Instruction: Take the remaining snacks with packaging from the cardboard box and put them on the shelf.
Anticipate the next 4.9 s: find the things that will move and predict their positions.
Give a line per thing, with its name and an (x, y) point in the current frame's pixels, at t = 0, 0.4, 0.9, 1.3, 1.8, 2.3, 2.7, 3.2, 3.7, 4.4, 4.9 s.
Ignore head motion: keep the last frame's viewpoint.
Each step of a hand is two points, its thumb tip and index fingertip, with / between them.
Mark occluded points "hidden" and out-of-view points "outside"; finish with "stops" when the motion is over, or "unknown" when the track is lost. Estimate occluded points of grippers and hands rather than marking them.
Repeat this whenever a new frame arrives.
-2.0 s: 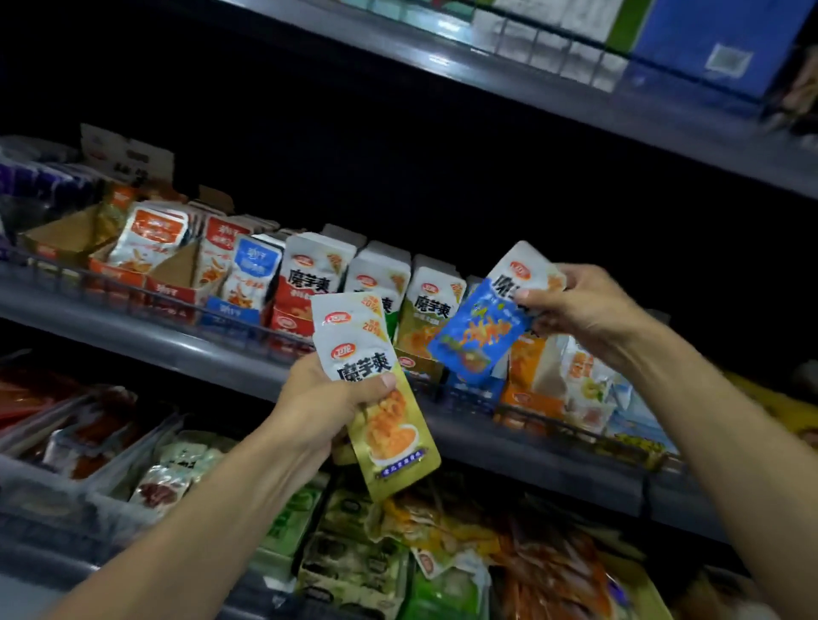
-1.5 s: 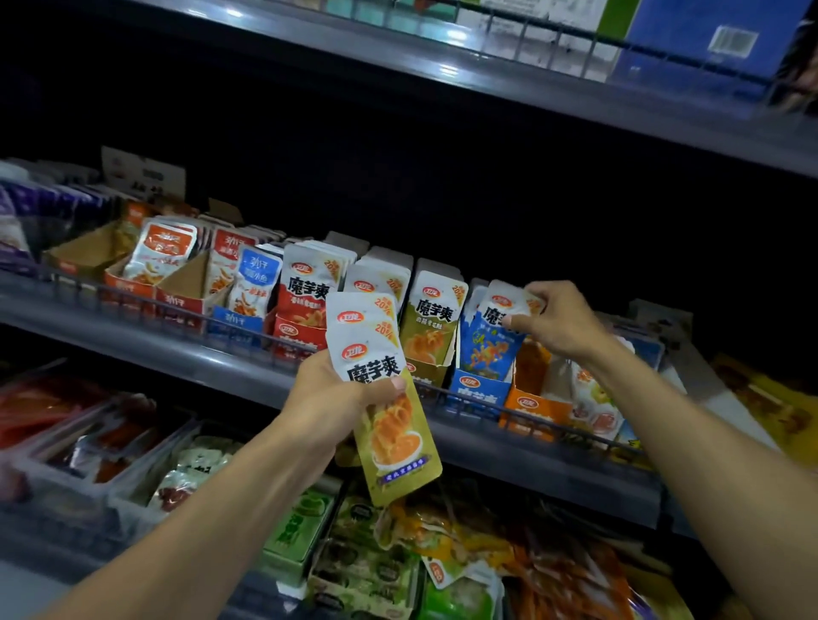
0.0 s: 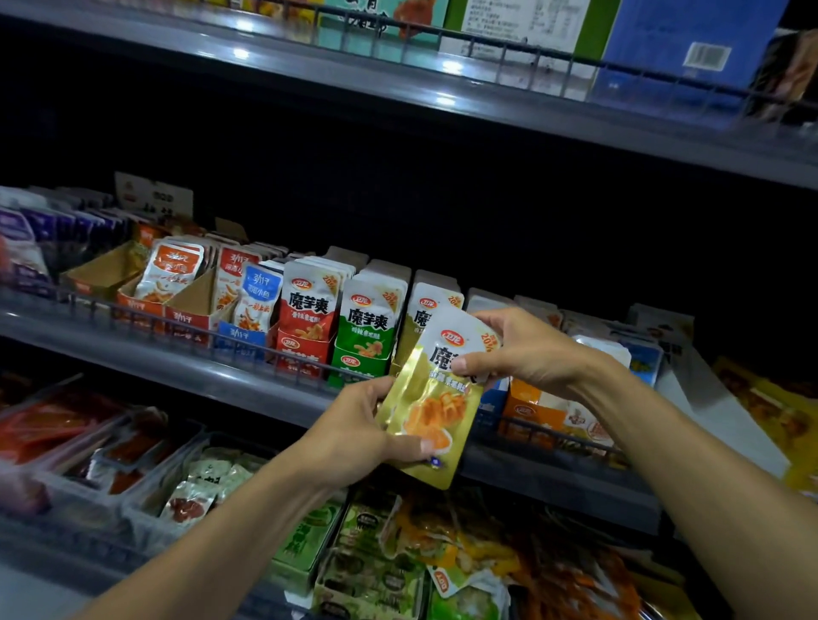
gold konjac snack packets: (438, 395) (451, 293) (417, 331) (408, 332) stops
left hand: (436, 451)/(435, 406) (408, 392)/(410, 346) (395, 403)/(405, 344) (396, 402)/(404, 347) (335, 398)/(336, 362) outside outside outside outside outside outside
right hand: (448, 370)/(449, 352) (469, 278)/(480, 268) (428, 327)/(439, 286) (431, 313)/(442, 278) (359, 294)/(368, 276) (25, 429)/(43, 402) outside outside outside outside outside

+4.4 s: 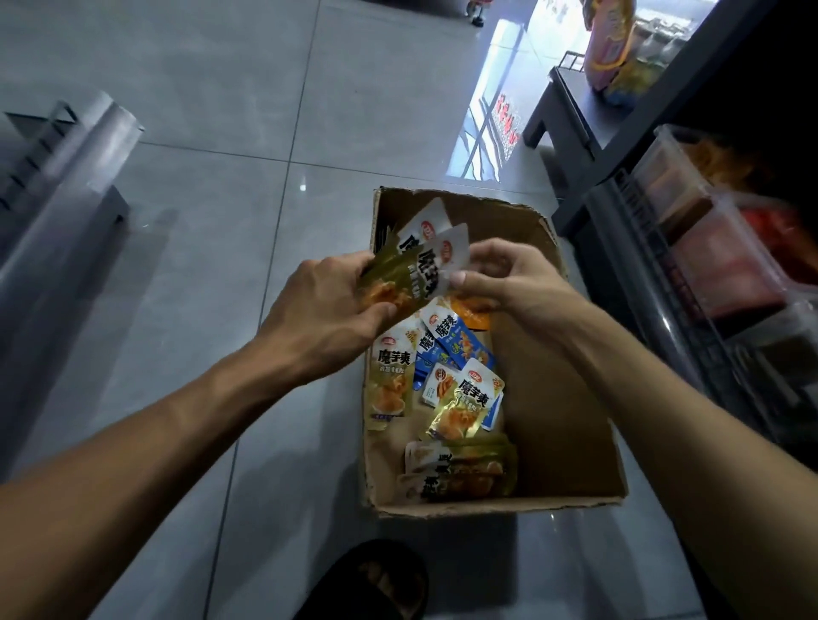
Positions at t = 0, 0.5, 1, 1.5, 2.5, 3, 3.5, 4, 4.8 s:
gold konjac snack packets: (410, 267) (362, 272) (375, 261) (407, 248) hidden hidden hidden hidden hidden
gold konjac snack packets: (465, 403) (465, 403) (454, 407) (471, 349) hidden hidden hidden hidden hidden
left hand: (404, 301)/(391, 276) (356, 299)/(341, 284) (370, 289)/(350, 276) (402, 290)/(381, 219) unknown
right hand: (453, 283)/(455, 266) (400, 363)/(406, 345) (472, 386)/(470, 375) (499, 324)/(500, 295) unknown

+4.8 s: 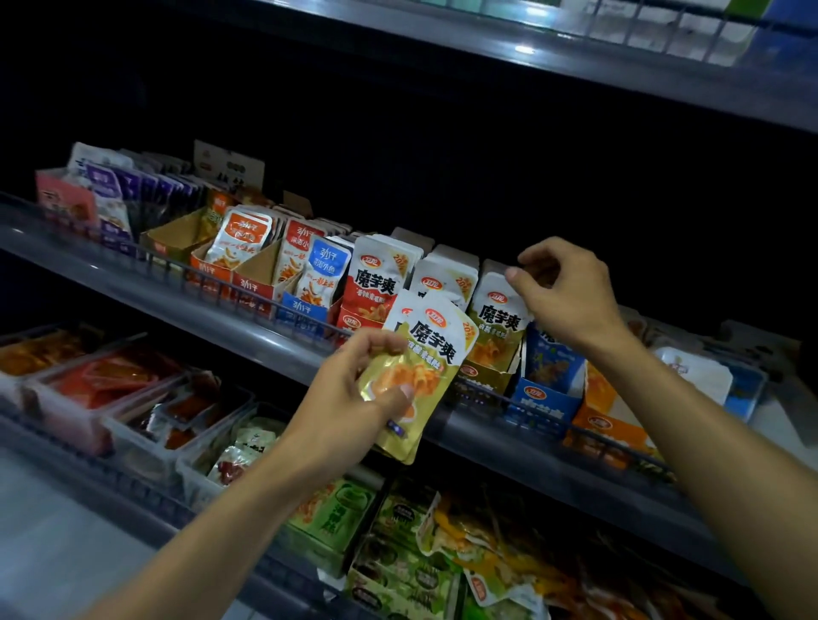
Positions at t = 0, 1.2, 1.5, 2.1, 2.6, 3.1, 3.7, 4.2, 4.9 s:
gold konjac snack packets: (414, 373) (538, 290) (512, 309) (491, 326) (477, 332) stops
left hand: (411, 388)/(413, 344) (439, 389)/(435, 360) (436, 403)/(430, 399) (409, 406)/(402, 399) (352, 412)/(337, 403) outside outside outside outside
right hand: (510, 268)/(517, 258) (556, 275)/(562, 250) (520, 292)/(529, 271) (497, 316)/(508, 271) (381, 286)/(394, 258) (8, 421)/(23, 388) outside outside outside

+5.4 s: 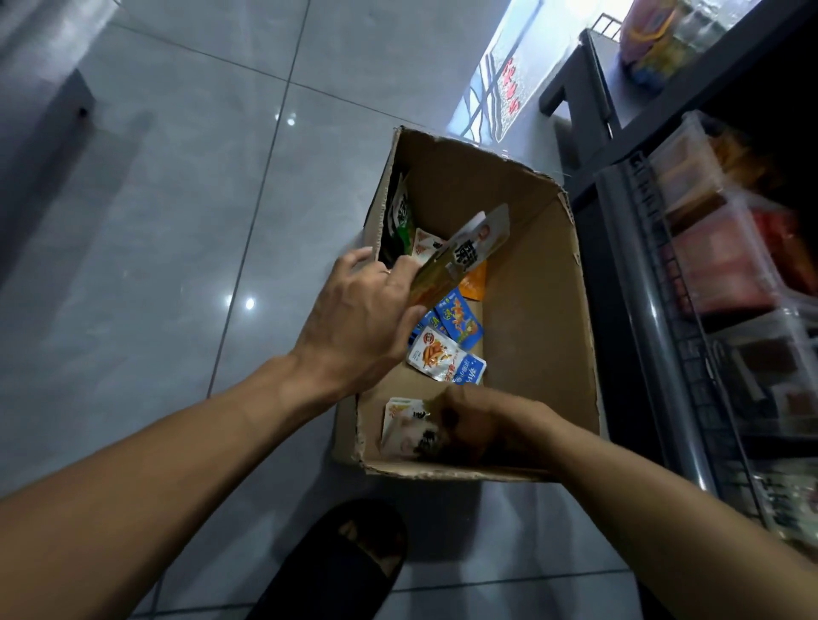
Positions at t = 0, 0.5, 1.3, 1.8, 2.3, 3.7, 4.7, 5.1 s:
gold konjac snack packets: (454, 260) (499, 200) hidden hidden hidden hidden hidden hidden
gold konjac snack packets: (428, 431) (547, 305) hidden hidden hidden hidden hidden hidden
left hand: (423, 303)/(414, 272) (469, 242)/(462, 226) unknown
right hand: (445, 431)/(445, 429) (549, 293)/(553, 301) unknown

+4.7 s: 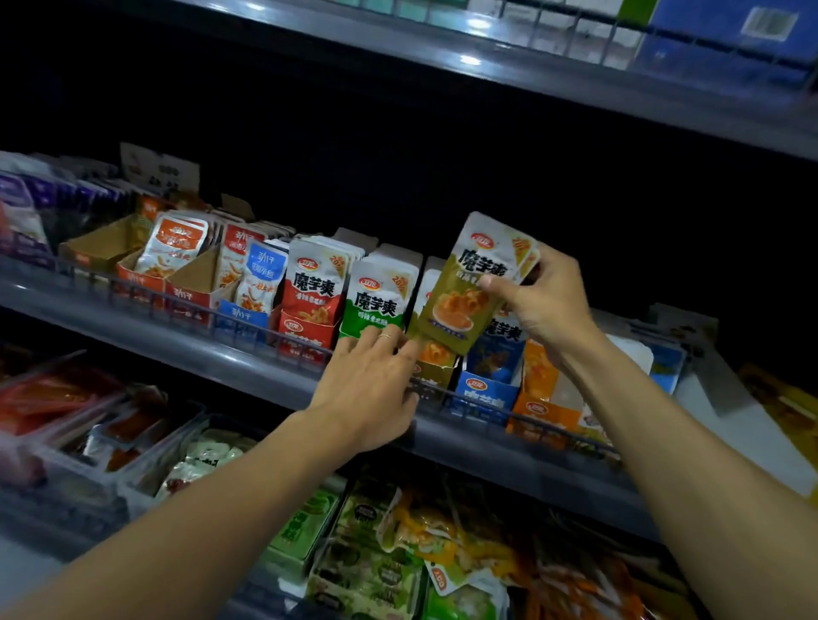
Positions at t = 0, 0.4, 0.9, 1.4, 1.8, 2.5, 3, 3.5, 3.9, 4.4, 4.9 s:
gold konjac snack packets: (474, 284) (441, 318) (436, 327) stops
left hand: (424, 386)/(427, 333) (415, 396)/(418, 338) (415, 395)/(417, 334) (301, 418)/(295, 394) outside outside outside outside outside outside outside
right hand: (480, 276)/(490, 254) (439, 321)/(451, 297) (453, 297)/(471, 279) (310, 330)/(323, 313) outside/(16, 459) outside outside outside outside outside outside

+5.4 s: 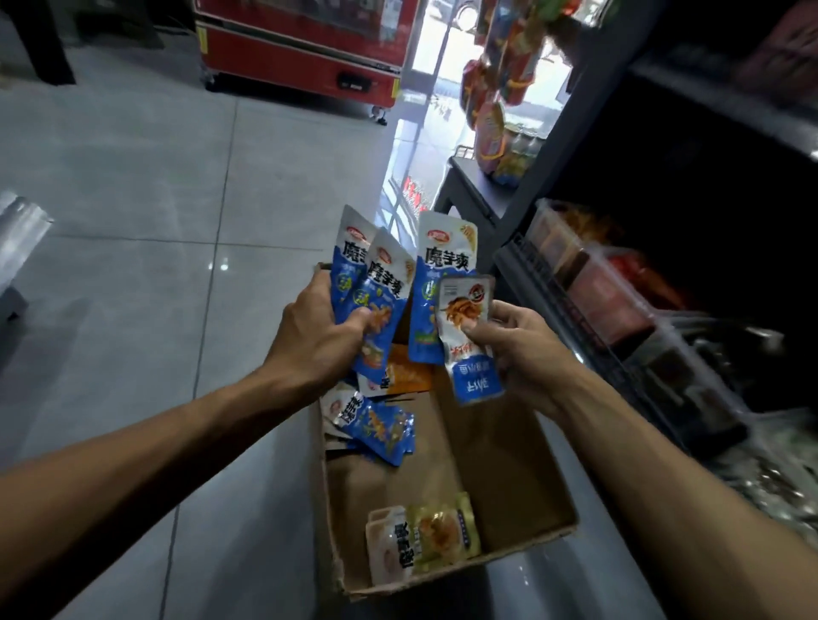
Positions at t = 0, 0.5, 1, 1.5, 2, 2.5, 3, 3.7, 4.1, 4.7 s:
blue konjac snack packets: (369, 294) (559, 141) outside outside outside outside hidden hidden hidden hidden
small blue and white fish snack packet: (468, 339) (574, 231) outside outside outside outside outside stops
left hand: (370, 297)/(359, 283) (548, 198)/(523, 182) outside outside outside outside outside unknown
right hand: (460, 329)/(452, 313) (584, 270)/(584, 262) outside outside unknown

